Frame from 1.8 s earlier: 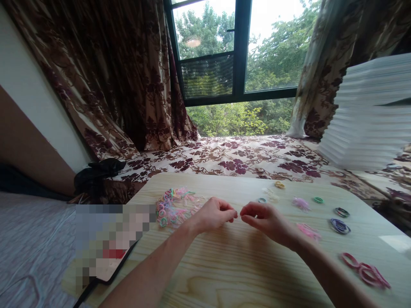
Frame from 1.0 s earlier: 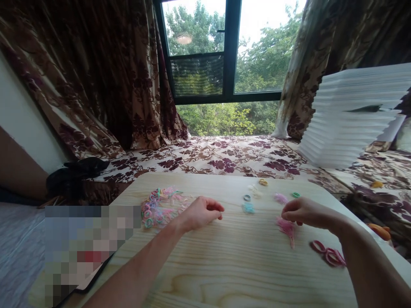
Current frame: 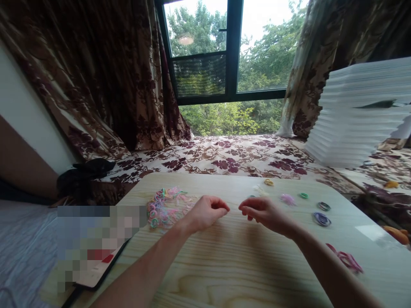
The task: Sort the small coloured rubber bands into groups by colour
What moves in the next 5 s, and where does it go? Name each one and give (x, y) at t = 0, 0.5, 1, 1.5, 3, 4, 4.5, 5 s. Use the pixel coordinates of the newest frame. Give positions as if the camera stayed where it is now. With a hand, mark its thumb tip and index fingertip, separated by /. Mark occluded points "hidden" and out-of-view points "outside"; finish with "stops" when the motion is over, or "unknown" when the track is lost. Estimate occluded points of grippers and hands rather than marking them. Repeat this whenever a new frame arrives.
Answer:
small pink rubber band: hidden hidden hidden hidden hidden (212, 217) (219, 210) (222, 212)
left hand: (227, 211)/(229, 212) (229, 212)/(229, 210) (231, 208)/(229, 221) (228, 213)/(229, 221) (209, 200)/(208, 204) (209, 214)/(208, 217) (215, 211)/(218, 211) (220, 212)/(222, 212)
right hand: (240, 207)/(239, 212) (233, 214)/(234, 220) (233, 215)/(234, 220) (233, 210)/(237, 223) (256, 203)/(261, 213) (232, 213)/(233, 221) (230, 211)/(227, 217) (229, 214)/(224, 211)

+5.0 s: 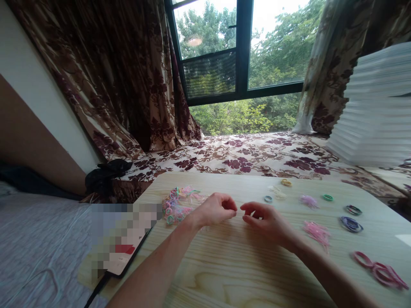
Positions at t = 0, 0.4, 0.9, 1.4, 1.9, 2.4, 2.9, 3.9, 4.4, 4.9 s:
small pink rubber band: (237, 213) (239, 213) (241, 212) (242, 214) (242, 214) (242, 212) (310, 217) hidden hidden hidden
left hand: (235, 212)/(237, 212) (236, 214)/(237, 213) (232, 213)/(236, 215) (239, 216)/(239, 213) (236, 214)/(236, 220) (237, 211)/(237, 217) (235, 209)/(237, 211) (234, 210)/(239, 207) stops
right hand: (244, 215)/(240, 212) (243, 213)/(241, 215) (246, 211)/(246, 220) (247, 213)/(246, 221) (246, 212)/(246, 222) (245, 211)/(244, 216) (309, 213)/(316, 222) (254, 208)/(253, 216) (236, 212)/(238, 213) (241, 210)/(240, 216)

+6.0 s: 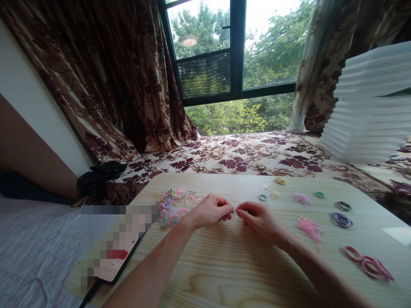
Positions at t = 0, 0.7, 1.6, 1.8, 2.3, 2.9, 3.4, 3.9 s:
small lilac rubber band: (235, 210) (235, 210) (235, 209) (248, 202) (310, 195) hidden hidden hidden
left hand: (235, 208)/(233, 216) (234, 207)/(231, 216) (232, 207)/(231, 213) (229, 205)/(230, 210) (229, 207)/(228, 213) (229, 208)/(227, 214) (227, 214)/(230, 216) (231, 221)/(235, 223)
right hand: (236, 209)/(235, 216) (236, 210)/(235, 215) (237, 207)/(236, 215) (249, 199)/(249, 204) (311, 192)/(308, 194) (315, 191)/(314, 197) (248, 207)/(249, 217) (246, 214)/(248, 225)

